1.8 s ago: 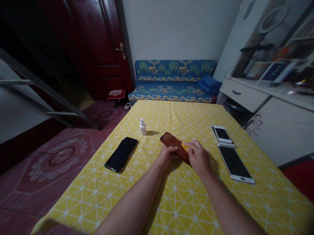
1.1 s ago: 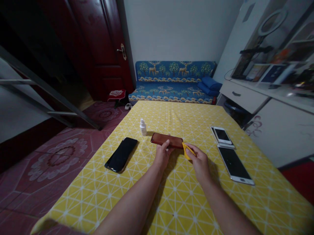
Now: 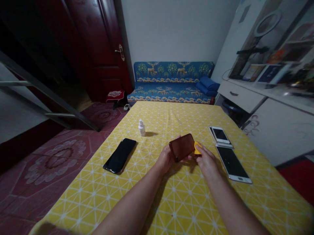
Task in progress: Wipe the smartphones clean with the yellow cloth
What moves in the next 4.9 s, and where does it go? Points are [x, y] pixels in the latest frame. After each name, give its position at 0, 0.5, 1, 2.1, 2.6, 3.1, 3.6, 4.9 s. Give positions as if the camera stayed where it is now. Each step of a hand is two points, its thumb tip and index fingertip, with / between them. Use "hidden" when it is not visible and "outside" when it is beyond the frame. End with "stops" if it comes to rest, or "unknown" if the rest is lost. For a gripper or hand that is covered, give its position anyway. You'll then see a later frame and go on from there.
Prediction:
white smartphone in red-brown case: [183, 148] [186, 161] [181, 156] [170, 144] [178, 152] [179, 156] [171, 145] [179, 156]
yellow cloth: [197, 148] [199, 148] [200, 144] [179, 156] [191, 148] [197, 146] [182, 154] [198, 146]
left hand: [179, 144]/[182, 138] [184, 154]/[186, 144] [181, 150]/[184, 147] [166, 142]/[168, 143] [176, 146]/[178, 143] [178, 148]/[182, 145] [168, 141]/[168, 140] [178, 148]/[182, 146]
right hand: [195, 145]/[195, 142] [195, 144]/[195, 142] [199, 142]/[196, 138] [179, 158]/[175, 153] [190, 147]/[188, 143] [196, 145]/[194, 141] [181, 154]/[177, 150] [198, 144]/[195, 141]

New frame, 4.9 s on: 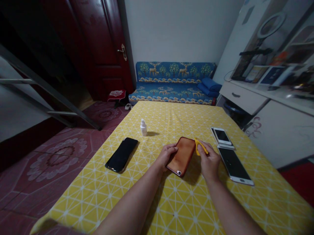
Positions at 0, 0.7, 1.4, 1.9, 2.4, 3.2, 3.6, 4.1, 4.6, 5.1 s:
white smartphone in red-brown case: [181, 156] [171, 144] [184, 159] [177, 146] [177, 154] [180, 154] [182, 155] [182, 156] [184, 161] [178, 150]
yellow cloth: [200, 146] [182, 154] [202, 145] [190, 153] [180, 154] [178, 157] [178, 154] [194, 147] [192, 148] [175, 157]
left hand: [180, 149]/[183, 146] [168, 141]/[168, 140] [183, 152]/[187, 148] [176, 143]/[178, 140] [181, 148]/[179, 143] [173, 142]/[180, 146] [168, 138]/[182, 145] [182, 152]/[185, 144] [185, 153]/[190, 148] [166, 137]/[178, 140]
right hand: [200, 145]/[197, 141] [182, 156]/[178, 152] [199, 146]/[199, 140] [187, 150]/[186, 145] [179, 154]/[175, 149] [177, 157]/[173, 153] [178, 155]/[173, 152] [194, 146]/[191, 141] [192, 147]/[188, 141] [176, 159]/[170, 157]

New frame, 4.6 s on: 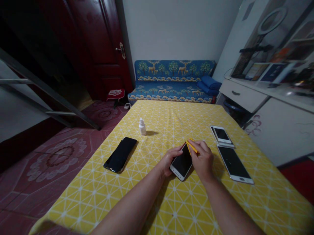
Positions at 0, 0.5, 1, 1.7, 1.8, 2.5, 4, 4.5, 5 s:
white smartphone in red-brown case: [184, 161] [177, 150] [174, 147] [178, 152] [177, 150] [168, 143] [176, 145] [206, 145] [241, 164]
yellow cloth: [191, 147] [175, 157] [180, 154] [178, 154] [175, 157] [181, 150] [165, 149] stops
left hand: [184, 152]/[189, 147] [165, 136]/[177, 139] [167, 139]/[171, 141] [172, 141]/[176, 143] [171, 140]/[175, 142] [164, 140]/[165, 136] [174, 146]/[173, 135] [173, 145]/[178, 135] [173, 144]/[177, 136]
right hand: [191, 146]/[188, 140] [175, 158]/[169, 157] [181, 155]/[176, 153] [180, 155]/[174, 153] [177, 158]/[171, 157] [182, 153]/[177, 146] [175, 153]/[177, 140] [203, 149]/[213, 139] [233, 167]/[257, 158]

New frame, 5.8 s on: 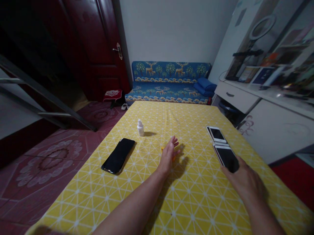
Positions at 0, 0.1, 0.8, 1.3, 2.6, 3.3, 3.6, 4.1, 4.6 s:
white smartphone in red-brown case: [227, 159] [227, 159] [224, 153] [222, 149] [228, 155] stops
yellow cloth: [162, 149] [162, 149] [162, 149] [162, 149] [166, 154] [167, 154] [167, 154] [183, 147] [185, 143]
black smartphone: [118, 155] [118, 155] [118, 155] [118, 155] [121, 153] [124, 155] [132, 151] [163, 142] [172, 147]
left hand: [172, 143]/[175, 137] [172, 143]/[175, 137] [173, 143]/[176, 138] [175, 144]/[178, 139] [125, 156]/[117, 140] [127, 158]/[118, 141] [135, 152]/[129, 145] [161, 138]/[164, 139] [164, 142]/[170, 141]
right hand: [223, 164]/[234, 157] [223, 164]/[234, 156] [220, 159]/[230, 155] [209, 152]/[216, 144] [167, 157]/[164, 147] [167, 157]/[164, 148] [167, 157]/[164, 148] [182, 145]/[179, 144] [189, 143]/[187, 139]

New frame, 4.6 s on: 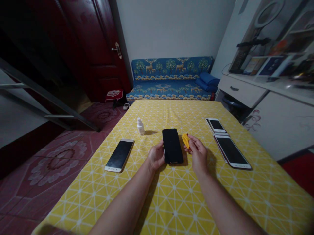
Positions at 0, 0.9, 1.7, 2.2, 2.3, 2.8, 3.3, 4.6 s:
yellow cloth: [186, 141] [180, 146] [186, 141] [178, 141] [182, 140] [181, 138] [173, 145] [170, 156]
black smartphone: [172, 146] [173, 148] [177, 151] [178, 152] [178, 152] [178, 154] [177, 151] [168, 142]
left hand: [165, 140]/[171, 139] [168, 142]/[174, 140] [172, 147]/[179, 142] [173, 148]/[179, 142] [173, 148]/[179, 142] [174, 149]/[180, 144] [171, 145]/[175, 144] [162, 139]/[164, 136]
right hand: [190, 141]/[188, 136] [181, 146]/[177, 139] [186, 140]/[186, 134] [179, 143]/[176, 137] [183, 141]/[181, 135] [182, 140]/[181, 132] [173, 147]/[169, 142] [172, 158]/[167, 157]

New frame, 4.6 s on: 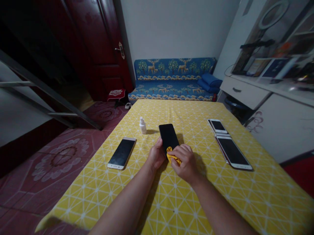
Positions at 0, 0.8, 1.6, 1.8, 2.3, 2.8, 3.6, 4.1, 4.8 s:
yellow cloth: [172, 155] [171, 154] [180, 146] [180, 146] [180, 145] [180, 145] [188, 143] [192, 144] [190, 141]
right hand: [174, 157]/[169, 156] [173, 155]/[167, 152] [180, 147]/[178, 142] [183, 145]/[183, 139] [185, 143]/[187, 140] [176, 148]/[180, 142] [193, 142]/[192, 140] [192, 141]/[193, 141] [188, 144]/[191, 136]

